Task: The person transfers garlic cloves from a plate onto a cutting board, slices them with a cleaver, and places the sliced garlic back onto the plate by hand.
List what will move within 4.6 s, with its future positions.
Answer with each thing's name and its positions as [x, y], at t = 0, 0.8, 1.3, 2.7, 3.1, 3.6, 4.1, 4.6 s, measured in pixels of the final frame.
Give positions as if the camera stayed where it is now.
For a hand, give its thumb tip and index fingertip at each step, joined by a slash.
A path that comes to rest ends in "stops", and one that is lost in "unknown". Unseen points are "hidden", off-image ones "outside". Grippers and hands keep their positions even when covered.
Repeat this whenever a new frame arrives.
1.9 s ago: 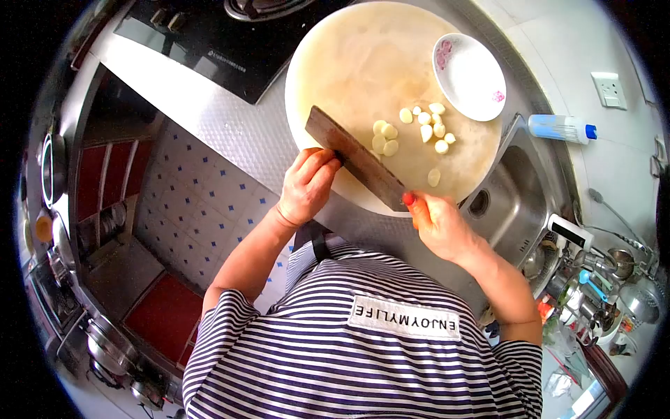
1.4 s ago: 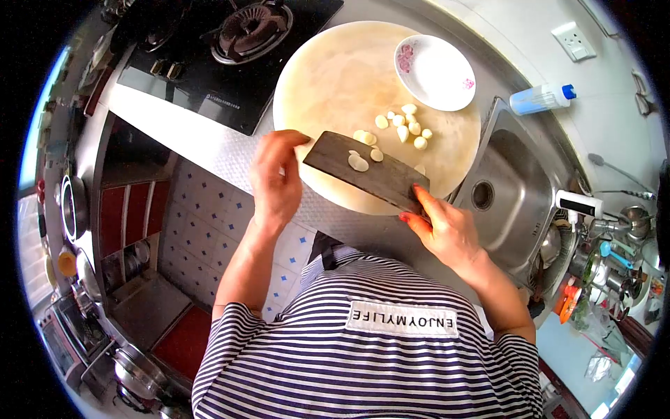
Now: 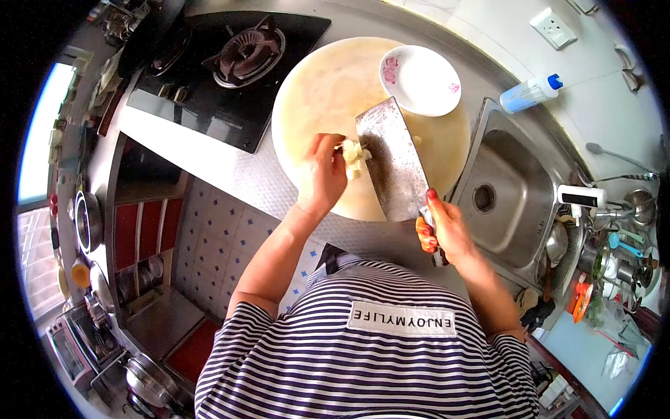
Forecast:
steel cleaver: [394, 160] [451, 167] [351, 175] [343, 178] stops
peeled garlic clove: hidden [391, 142] [328, 176] stops
left hand: [335, 153]/[342, 139] [390, 150]/[391, 135] [331, 180]/[324, 170] [325, 181]/[326, 171] stops
right hand: [433, 190]/[422, 222] [479, 207]/[463, 233] [389, 218]/[389, 209] [385, 223]/[383, 210] [374, 218]/[374, 208] [381, 222]/[380, 211] [382, 222]/[381, 210] [380, 216]/[378, 205]

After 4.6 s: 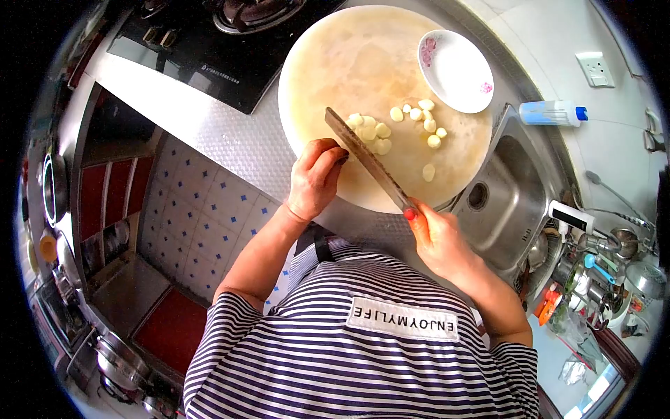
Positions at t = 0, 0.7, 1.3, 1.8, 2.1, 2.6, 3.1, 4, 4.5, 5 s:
steel cleaver: [366, 159] [370, 162] [369, 160] [366, 158] [371, 159] [365, 157] [390, 144] [372, 165] stops
right hand: [407, 215]/[404, 201] [412, 215]/[409, 207] [413, 213]/[410, 206] [407, 209]/[405, 206] [414, 214]/[411, 210] [406, 203]/[408, 212] [427, 201]/[425, 209] [410, 214]/[409, 216] [407, 218]/[404, 209] [412, 221]/[408, 212]

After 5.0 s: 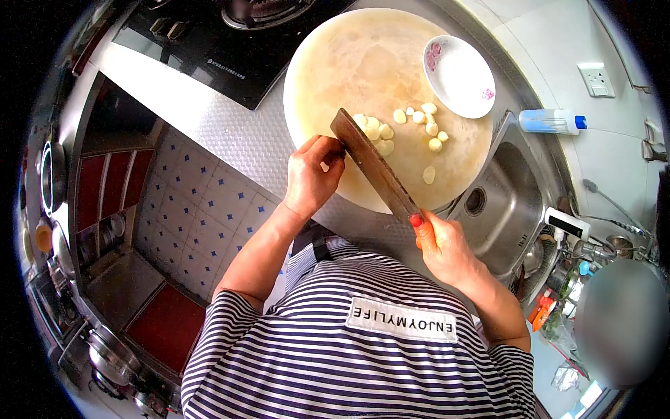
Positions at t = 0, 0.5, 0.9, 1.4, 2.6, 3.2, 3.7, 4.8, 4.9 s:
steel cleaver: [374, 166] [368, 160] [373, 155] [388, 176] [417, 194] [375, 170] [355, 179] [380, 165] [380, 167]
peeled garlic clove: [344, 152] [344, 151] [346, 149] [385, 150] hidden hidden hidden hidden hidden
peeled garlic clove: [419, 117] [419, 117] [419, 117] [419, 117] [349, 148] [338, 159] [333, 167] [349, 162] [352, 163]
left hand: [338, 159]/[339, 148] [337, 157]/[339, 148] [339, 153]/[341, 145] [329, 146]/[360, 138] [351, 153]/[352, 142] [335, 168]/[336, 158] [331, 170]/[335, 160] [347, 172]/[347, 158] [350, 173]/[349, 157]
right hand: [413, 222]/[409, 213] [406, 215]/[404, 213] [405, 209]/[404, 208] [411, 230]/[429, 202] [443, 258]/[452, 236] [410, 231]/[411, 216] [405, 237]/[406, 215] [421, 230]/[419, 210] [419, 230]/[416, 212]

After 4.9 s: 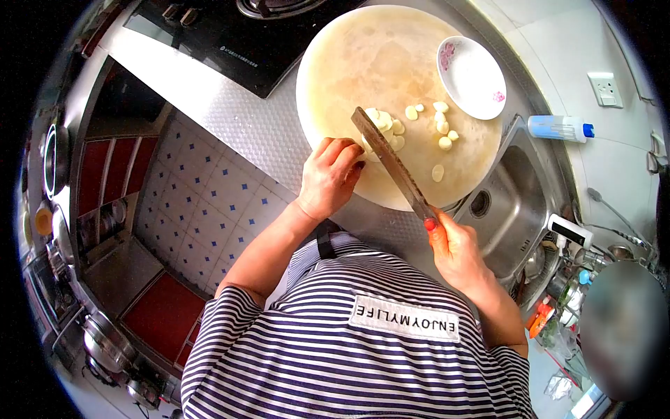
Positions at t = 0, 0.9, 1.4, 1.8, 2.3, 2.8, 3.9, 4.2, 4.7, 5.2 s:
steel cleaver: [390, 161] [381, 163] [380, 158] [374, 156] [373, 157] [374, 158] [380, 161] [374, 157] [380, 158] [371, 157]
peeled garlic clove: [362, 156] [352, 148] [351, 148] stops
left hand: [359, 166]/[360, 150] [347, 152]/[351, 143] [347, 150]/[350, 142] [346, 150]/[349, 142] [346, 150]/[350, 143] [343, 152]/[349, 144] [342, 153]/[347, 145] stops
right hand: [427, 226]/[425, 208] [417, 224]/[417, 208] [415, 220]/[412, 203] [408, 217]/[406, 205] [410, 217]/[408, 208] [408, 221]/[406, 212] [418, 218]/[416, 217] [410, 211]/[410, 216] [417, 214]/[417, 216] [403, 212]/[405, 212]

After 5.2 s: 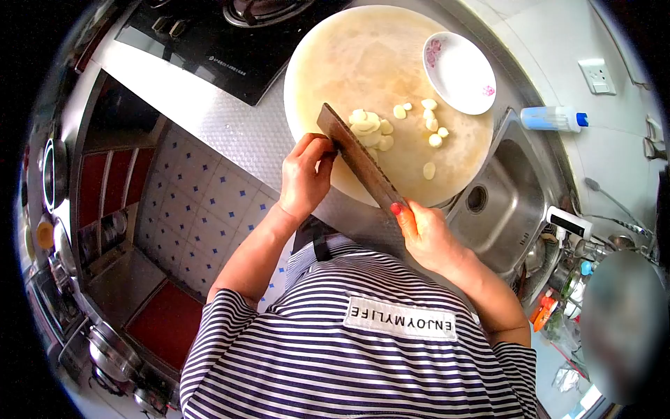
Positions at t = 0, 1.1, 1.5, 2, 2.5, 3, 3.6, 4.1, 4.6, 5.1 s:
steel cleaver: [359, 158] [360, 159] [365, 160] [356, 157] [364, 161] [356, 158] [380, 169] [394, 179] [398, 200] [404, 181]
peeled garlic clove: [335, 151] [336, 152] [335, 151] [334, 151] [332, 151] [333, 152] [372, 141] [378, 126] hidden hidden
peeled garlic clove: [431, 125] [431, 125] [431, 125] [431, 125] [431, 125] [431, 125] [431, 125] [431, 125] [389, 129] [332, 138]
left hand: [327, 155]/[332, 147] [329, 156]/[333, 147] [329, 157]/[333, 148] [328, 158]/[331, 149] [326, 158]/[330, 150] [325, 156]/[329, 149] [310, 134]/[335, 123] [352, 134]/[375, 129] [425, 129]/[439, 131] [318, 137]/[333, 126]
right hand: [394, 212]/[396, 212] [394, 211]/[399, 220] [403, 217]/[401, 216] [393, 213]/[392, 214] [402, 210]/[406, 231] [389, 209]/[391, 221] [416, 226]/[428, 197] [412, 227]/[425, 196] [426, 249]/[440, 219] [435, 245]/[441, 224]

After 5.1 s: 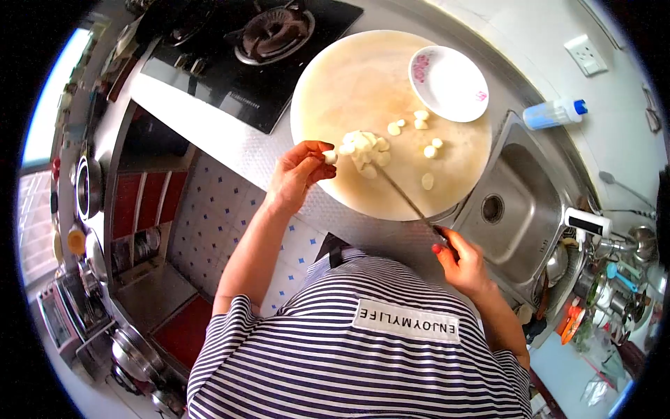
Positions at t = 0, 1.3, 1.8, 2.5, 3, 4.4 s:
steel cleaver: [399, 192] [475, 244] [518, 232] [496, 251] [428, 201] [354, 186]
peeled garlic clove: [330, 157] [510, 225] [521, 247] [417, 204] [344, 179] [335, 174]
left hand: [317, 157]/[329, 147] [492, 214]/[503, 217] [518, 242]/[524, 235] [545, 209]/[540, 203] [343, 185]/[345, 176] [326, 185]/[335, 175]
right hand: [433, 251]/[438, 230] [491, 294]/[518, 270] [510, 286]/[536, 269] [509, 293]/[520, 275] [441, 263]/[447, 248] [389, 236]/[394, 224]

